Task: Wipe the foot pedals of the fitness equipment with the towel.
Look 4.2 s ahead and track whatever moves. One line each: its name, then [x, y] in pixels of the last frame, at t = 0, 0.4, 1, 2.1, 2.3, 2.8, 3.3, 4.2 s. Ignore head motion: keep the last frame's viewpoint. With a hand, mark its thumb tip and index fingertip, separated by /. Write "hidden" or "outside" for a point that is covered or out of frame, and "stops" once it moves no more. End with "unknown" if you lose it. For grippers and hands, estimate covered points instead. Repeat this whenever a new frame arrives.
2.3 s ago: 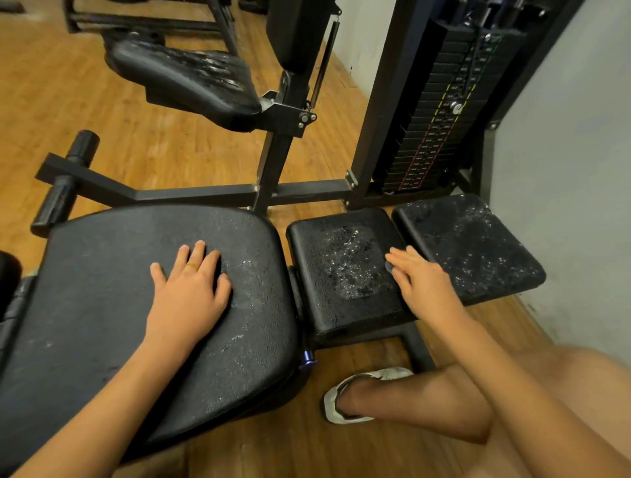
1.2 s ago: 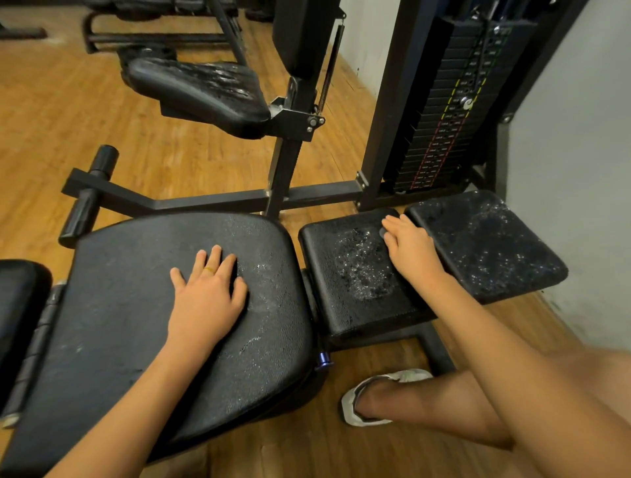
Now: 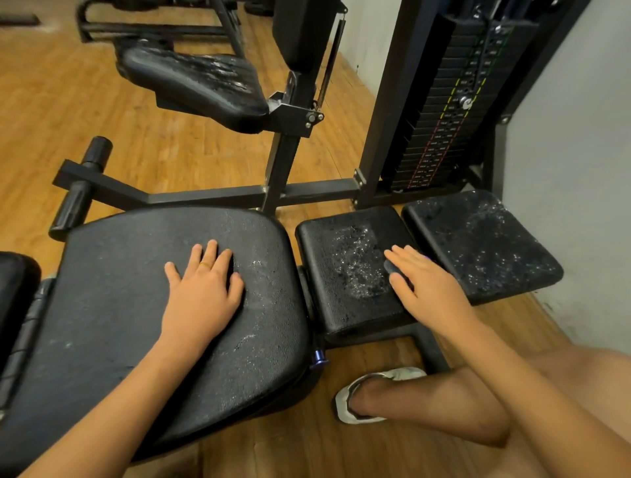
small blue-gray towel: [390, 267] [382, 246] [362, 223] [364, 249] [352, 222] [363, 264] [387, 287] hidden
right hand: [392, 274]/[387, 249] [384, 250]/[380, 231] [368, 223]/[360, 214] [370, 248]/[362, 237] [359, 222]/[350, 216] [368, 265]/[360, 253] [395, 293]/[384, 279] [337, 302]/[325, 286]

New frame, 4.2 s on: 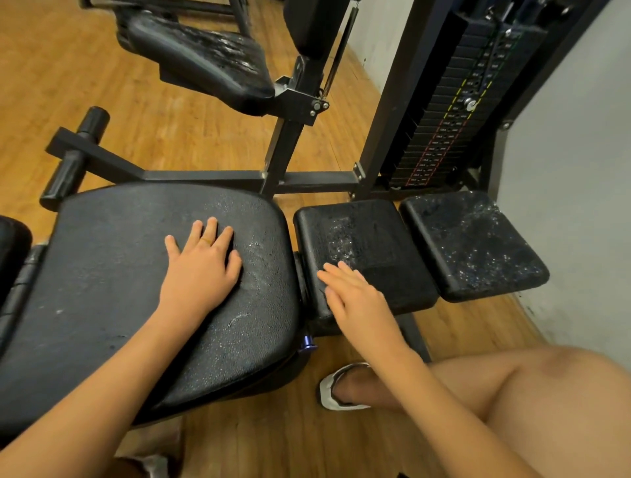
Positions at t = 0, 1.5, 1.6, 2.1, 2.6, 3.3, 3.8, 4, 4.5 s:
small blue-gray towel: hidden [345, 263] [340, 237] [341, 276] [328, 222] [311, 212] [346, 283] [409, 276] [440, 304]
left hand: [231, 253]/[224, 236] [243, 248]/[228, 227] [243, 248]/[229, 227] [243, 249]/[228, 229] [244, 249]/[229, 230] [243, 249]/[229, 230] [242, 261]/[233, 241] [248, 276]/[243, 252] [248, 277]/[242, 255]
right hand: [331, 288]/[320, 272] [350, 263]/[340, 250] [345, 237]/[336, 225] [345, 279]/[333, 263] [333, 224]/[326, 211] [314, 212]/[309, 201] [354, 286]/[346, 266] [410, 283]/[416, 264] [441, 305]/[453, 301]

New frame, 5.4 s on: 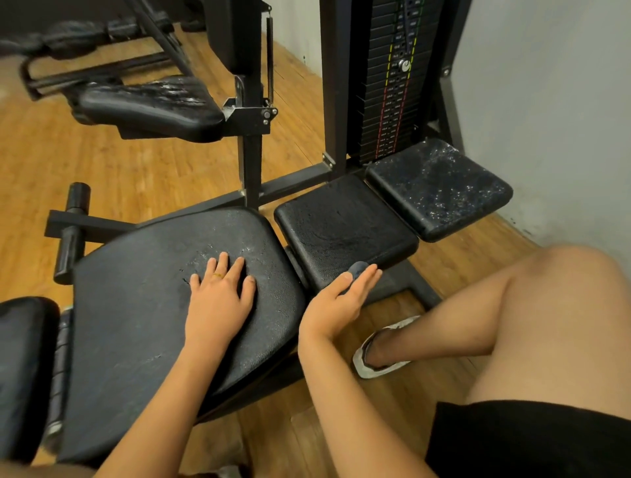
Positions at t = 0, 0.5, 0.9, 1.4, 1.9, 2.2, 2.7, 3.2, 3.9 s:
small blue-gray towel: [357, 270] [340, 280] [424, 236] [381, 261] [328, 287] [370, 259] [475, 161] [450, 138] [445, 146]
left hand: [247, 278]/[238, 263] [248, 277]/[238, 265] [248, 277]/[239, 266] [248, 276]/[238, 264] [246, 275]/[237, 264] [274, 266]/[264, 247] [364, 214]/[355, 194] [362, 204]/[355, 188] [364, 205]/[354, 197]
right hand: [348, 275]/[371, 266] [332, 287]/[357, 277] [420, 242]/[438, 238] [378, 263]/[395, 261] [325, 291]/[340, 276] [370, 263]/[377, 245] [480, 167]/[471, 152] [453, 143]/[449, 136] [447, 146]/[442, 143]

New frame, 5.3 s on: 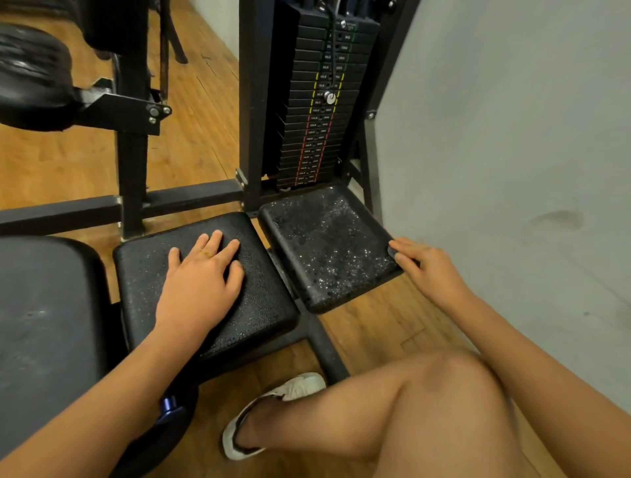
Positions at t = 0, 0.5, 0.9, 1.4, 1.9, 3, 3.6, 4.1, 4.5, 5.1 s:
small blue-gray towel: [392, 252] [378, 233] [399, 252] [375, 271] [303, 306] [287, 288] [278, 276] [266, 265] [241, 219] [235, 205]
left hand: [236, 260]/[234, 237] [235, 264]/[231, 242] [227, 282]/[223, 254] [226, 283]/[222, 255] [226, 283]/[222, 254] [226, 283]/[223, 257] [227, 281]/[225, 257] [224, 271]/[217, 240] [223, 271]/[217, 246] [221, 268]/[218, 240]
right hand: [397, 259]/[390, 246] [381, 237]/[375, 226] [397, 256]/[393, 246] [382, 278]/[376, 277] [313, 315]/[307, 297] [296, 298]/[288, 281] [283, 277]/[274, 253] [273, 264]/[262, 245] [250, 218]/[241, 209] [241, 202]/[230, 202]

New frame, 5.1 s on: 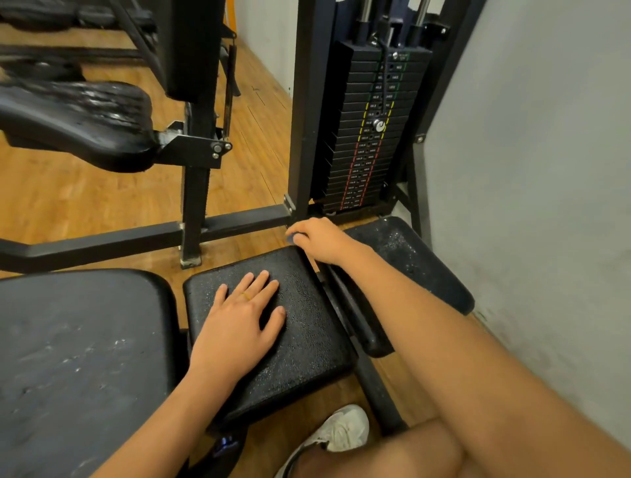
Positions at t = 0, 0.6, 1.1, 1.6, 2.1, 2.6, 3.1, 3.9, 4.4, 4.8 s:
small blue-gray towel: [292, 239] [316, 244] [374, 225] [363, 227] [417, 246] [403, 231] [413, 242] [400, 236] [429, 276] [398, 224]
right hand: [298, 236]/[287, 236] [320, 243]/[305, 243] [379, 225]/[364, 221] [369, 229]/[354, 222] [422, 250]/[412, 239] [406, 234]/[399, 224] [415, 246]/[408, 234] [405, 240]/[396, 229] [437, 281]/[423, 263] [396, 229]/[393, 210]

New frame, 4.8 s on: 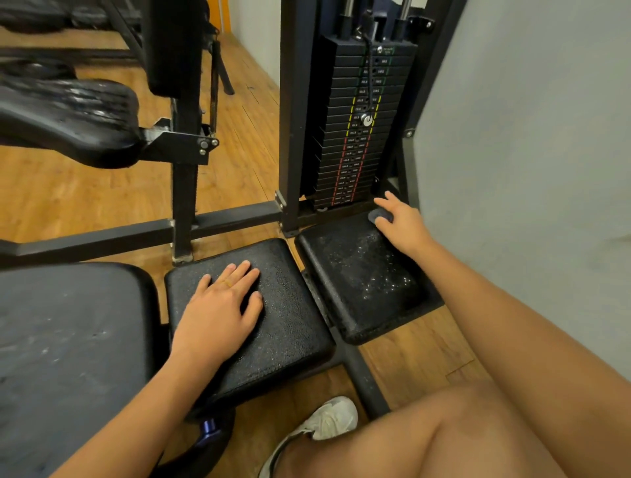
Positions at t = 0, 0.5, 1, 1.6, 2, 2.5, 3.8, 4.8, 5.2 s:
small blue-gray towel: [380, 216] [403, 253] [391, 252] [389, 249] [405, 281] [413, 281] [376, 237] [392, 278] [357, 222]
right hand: [377, 220]/[375, 201] [407, 258]/[397, 243] [395, 255]/[388, 242] [392, 253]/[384, 240] [414, 289]/[406, 278] [423, 283]/[417, 278] [380, 243]/[374, 230] [399, 286]/[389, 266] [363, 224]/[355, 213]

